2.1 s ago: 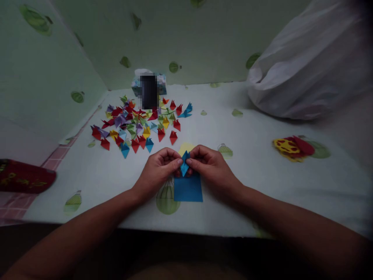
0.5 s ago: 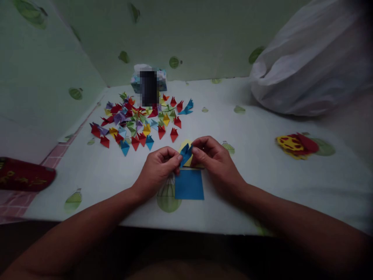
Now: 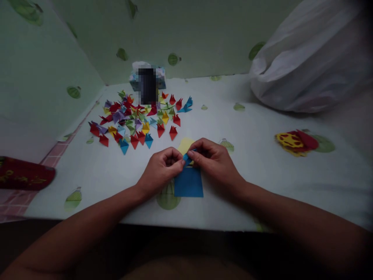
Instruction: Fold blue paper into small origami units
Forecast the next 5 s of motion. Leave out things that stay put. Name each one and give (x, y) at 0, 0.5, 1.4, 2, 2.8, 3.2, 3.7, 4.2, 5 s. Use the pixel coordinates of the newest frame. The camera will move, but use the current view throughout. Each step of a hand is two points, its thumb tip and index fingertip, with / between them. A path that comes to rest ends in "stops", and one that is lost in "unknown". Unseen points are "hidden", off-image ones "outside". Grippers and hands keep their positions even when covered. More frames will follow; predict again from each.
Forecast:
left hand: (188, 162)/(182, 164) (187, 157)/(181, 160) (183, 152)/(181, 156) (183, 151)/(177, 158) (185, 154)/(180, 155) stops
right hand: (188, 153)/(191, 155) (188, 156)/(193, 161) (192, 145)/(201, 152) (188, 150)/(193, 150) (185, 153)/(192, 155) (185, 155)/(190, 153) (183, 156)/(188, 161) (182, 159)/(190, 162) (183, 156)/(191, 160)

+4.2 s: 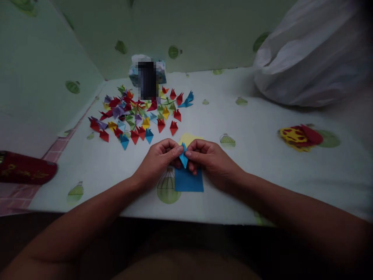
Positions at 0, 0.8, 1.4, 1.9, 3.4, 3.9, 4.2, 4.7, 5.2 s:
folded blue origami paper: (184, 156) (186, 154) (185, 155) (185, 154) (183, 151) stops
left hand: (186, 147)/(180, 154) (187, 149)/(181, 152) (187, 150)/(180, 148) (189, 148)/(183, 156) (184, 150)/(181, 148) (185, 154)/(181, 151) (181, 154)/(182, 153) (182, 147)/(180, 146) (186, 152)/(181, 149)
right hand: (182, 153)/(191, 157) (184, 150)/(192, 155) (184, 150)/(192, 153) (184, 149)/(193, 154) (182, 153)/(187, 150) (182, 154)/(189, 155) stops

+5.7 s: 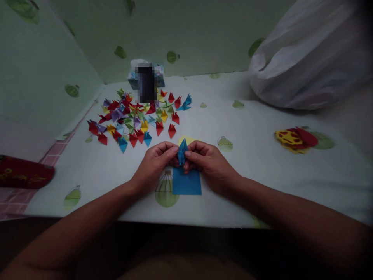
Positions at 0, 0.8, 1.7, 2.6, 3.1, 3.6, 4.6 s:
left hand: (181, 149)/(180, 153) (182, 149)/(178, 152) (184, 152)/(179, 157) (181, 153)/(178, 155) (181, 151)/(178, 152) (179, 148)/(175, 147) (180, 150)/(179, 155)

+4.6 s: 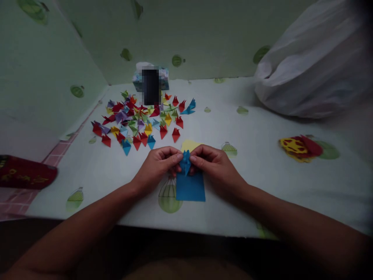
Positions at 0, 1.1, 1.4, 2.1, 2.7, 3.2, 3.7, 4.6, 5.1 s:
folded blue origami paper: (186, 163) (186, 169) (186, 169) (187, 167) (186, 168) (186, 167) (186, 169) stops
left hand: (186, 155)/(184, 160) (186, 160)/(185, 165) (187, 159)/(186, 163) (187, 157)/(186, 161) (187, 158)/(184, 157) (188, 160)/(183, 160) (189, 161)/(184, 161) stops

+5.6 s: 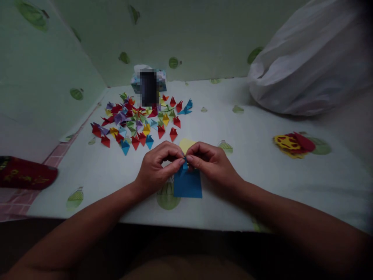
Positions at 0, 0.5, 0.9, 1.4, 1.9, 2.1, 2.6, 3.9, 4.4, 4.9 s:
folded blue origami paper: (184, 166) (184, 166) (184, 168) (184, 165) (185, 163) (185, 164) (184, 170) (187, 161) (185, 159) (184, 160)
left hand: (184, 159)/(183, 162) (183, 160)/(184, 161) (184, 163)/(186, 164) (182, 158)/(182, 160) (185, 158)/(183, 158) (186, 159)/(183, 160) (186, 161)/(183, 162) (186, 163)/(181, 154) (185, 161)/(182, 159) (184, 160)/(177, 163)
right hand: (184, 158)/(189, 160) (184, 158)/(185, 166) (184, 158)/(186, 165) (184, 158)/(187, 162) (185, 158)/(187, 162) (184, 159)/(187, 163) (183, 158)/(188, 165) (190, 150)/(194, 156) (192, 154)/(193, 160) (193, 155)/(194, 162)

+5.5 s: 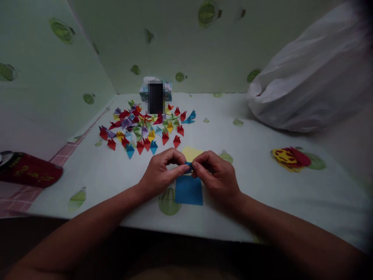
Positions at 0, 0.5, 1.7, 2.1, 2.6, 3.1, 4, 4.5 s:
left hand: (189, 166)/(184, 167) (191, 168)/(182, 167) (187, 162)/(182, 164) (188, 163)/(183, 165) (189, 162)/(184, 158) (188, 164)/(182, 167) (189, 164)/(181, 165) (193, 168)/(187, 163)
right hand: (193, 163)/(196, 169) (193, 164)/(197, 169) (195, 157)/(198, 166) (194, 159)/(197, 167) (193, 159)/(197, 169) (192, 161)/(195, 170) (191, 156)/(196, 167) (193, 155)/(198, 165)

